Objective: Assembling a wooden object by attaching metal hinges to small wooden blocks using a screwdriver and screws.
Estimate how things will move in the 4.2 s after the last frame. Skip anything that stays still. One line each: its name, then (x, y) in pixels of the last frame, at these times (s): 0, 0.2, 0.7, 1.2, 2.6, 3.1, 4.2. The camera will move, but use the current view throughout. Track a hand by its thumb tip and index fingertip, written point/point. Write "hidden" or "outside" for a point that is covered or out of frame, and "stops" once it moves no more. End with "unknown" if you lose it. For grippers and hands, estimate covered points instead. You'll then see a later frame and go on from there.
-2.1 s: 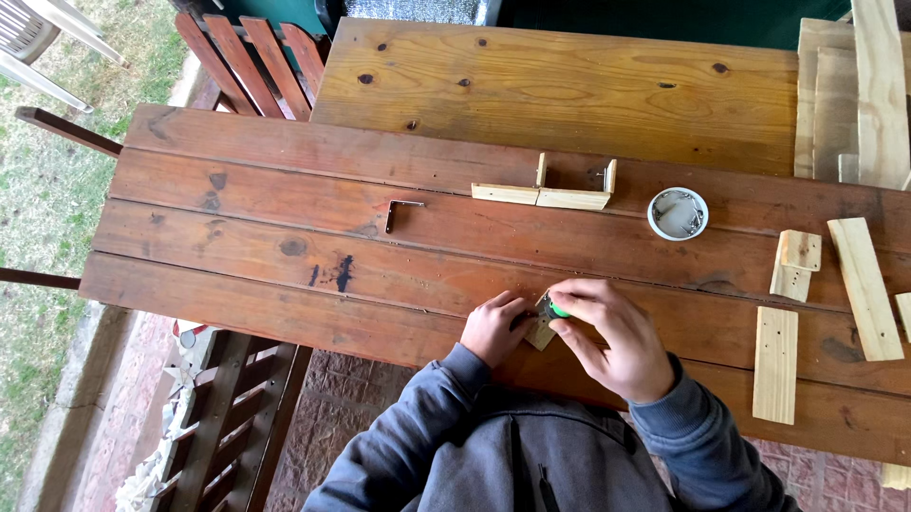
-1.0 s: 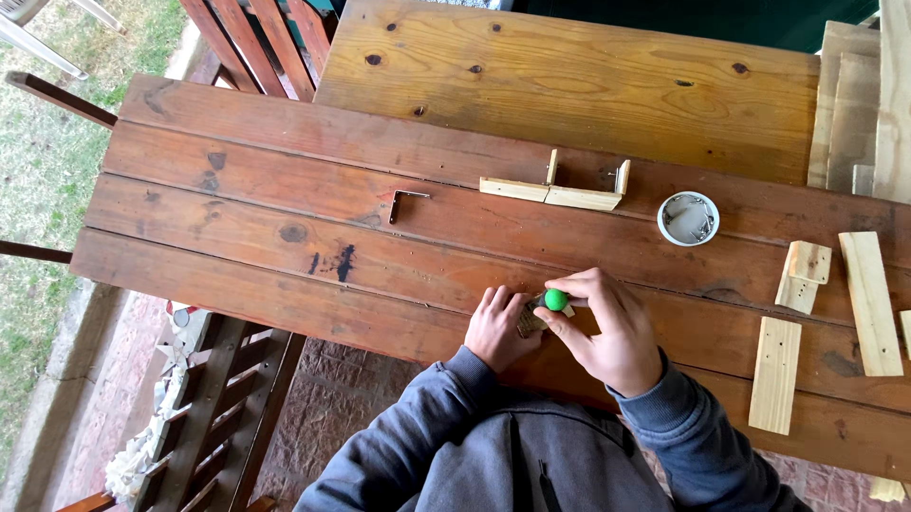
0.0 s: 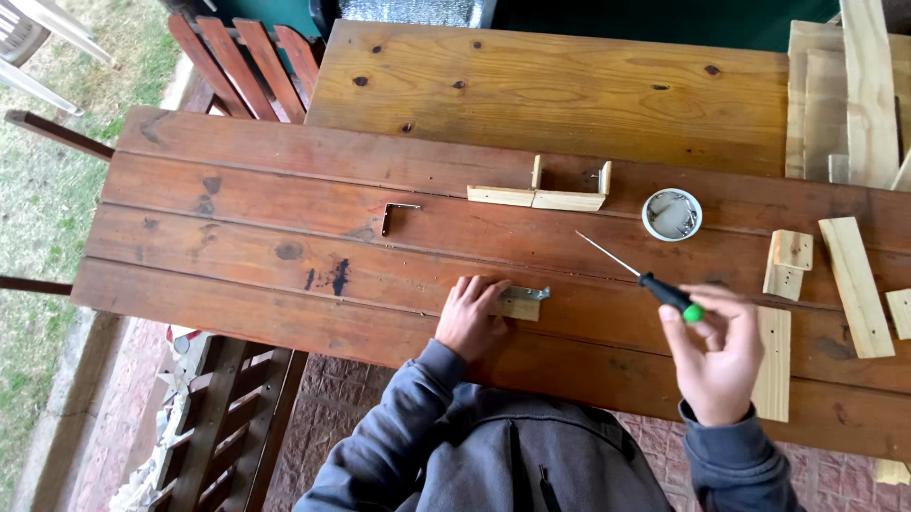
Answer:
screwdriver with green and black handle: (649, 282) (669, 305) (606, 290) stops
small wooden block with metal bracket: (518, 304) (515, 302) (518, 301) (519, 300) (532, 295) (527, 280) (525, 281)
small square wooden block with holes: (794, 249) (794, 249) (794, 249) (786, 242) (551, 308) (521, 303) (527, 307)
left hand: (501, 322)/(510, 282) (494, 317)/(508, 278) (500, 320)/(511, 276) (503, 322)/(510, 275) (518, 322)/(526, 267) (504, 311)/(502, 282) (520, 327)/(524, 299)
right hand: (669, 314)/(693, 303) (649, 346)/(672, 349) (727, 308)/(737, 303) (769, 255)/(800, 244) (556, 324)/(556, 305) (536, 326)/(532, 316) (557, 316)/(552, 316)

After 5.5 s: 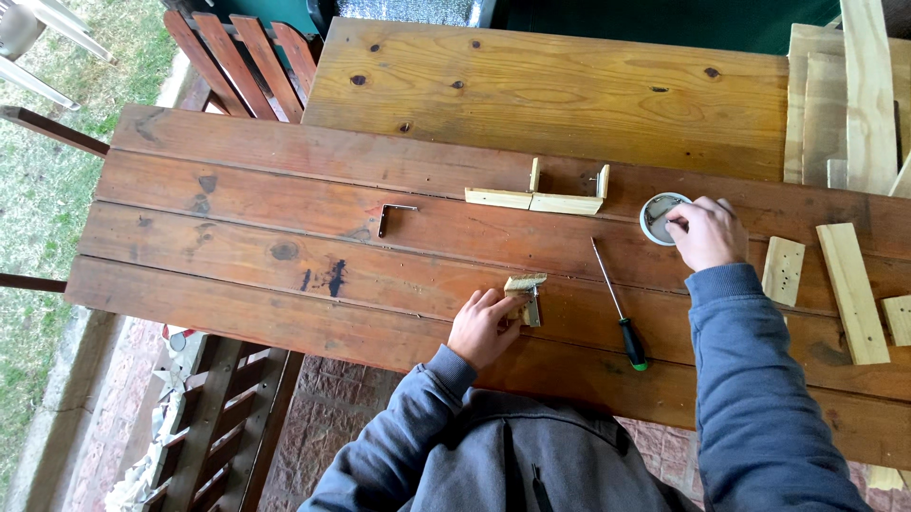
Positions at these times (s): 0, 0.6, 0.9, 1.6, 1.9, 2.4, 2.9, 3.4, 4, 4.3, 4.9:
screwdriver with green and black handle: (622, 316) (622, 316) (622, 316) (622, 316) (622, 316) (622, 316) (645, 294) (554, 306) (531, 292) (535, 289) (521, 294)
left hand: (518, 322)/(526, 298) (525, 322)/(522, 301) (527, 320)/(525, 297) (527, 307)/(525, 300) stops
right hand: (668, 226)/(670, 221) (541, 309)/(539, 302) (536, 306)/(538, 299) (532, 304)/(538, 297) (528, 316)/(531, 301) (565, 311)/(567, 293) (655, 314)/(670, 279) (599, 300)/(621, 266) (569, 288)/(590, 259) (555, 284)/(574, 255) (564, 286)/(571, 254)

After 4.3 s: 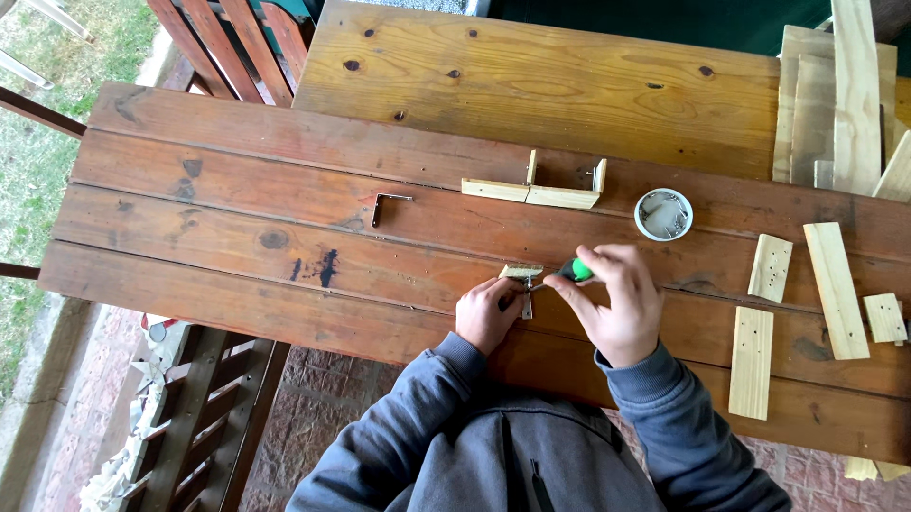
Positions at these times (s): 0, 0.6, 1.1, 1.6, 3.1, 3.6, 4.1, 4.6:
screwdriver with green and black handle: (567, 273) (555, 280) (564, 283) (568, 274) (561, 273) (556, 259) (562, 245) (565, 256)
right hand: (558, 275)/(579, 246) (568, 278)/(577, 245) (577, 276)/(582, 247) (567, 283)/(576, 253) (552, 280)/(546, 253) (550, 271)/(556, 245) (562, 266)/(570, 246) (562, 262)/(564, 240)

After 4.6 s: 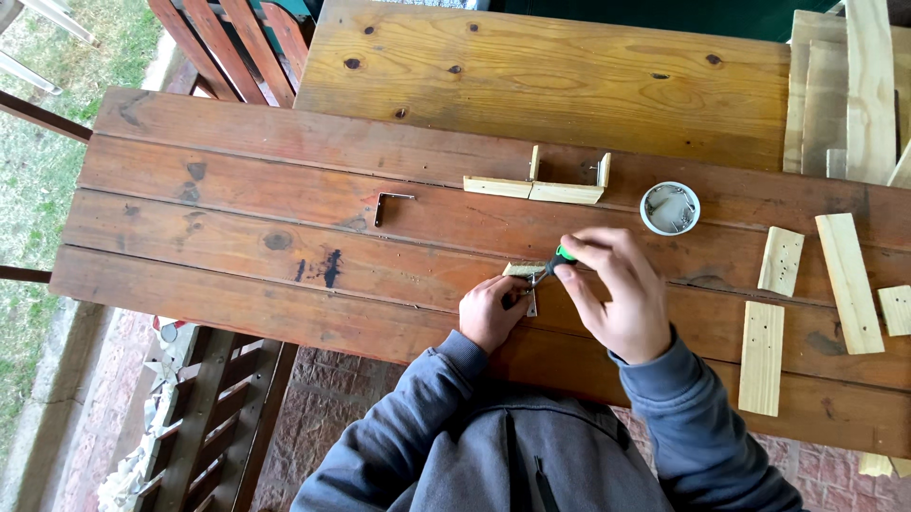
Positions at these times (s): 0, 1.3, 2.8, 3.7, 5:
screwdriver with green and black handle: (552, 265) (556, 263) (555, 262) (558, 263) (543, 248)
right hand: (563, 260)/(566, 238) (553, 267)/(570, 246) (543, 262)/(563, 244) (554, 259)/(576, 240) (535, 252)/(547, 230)

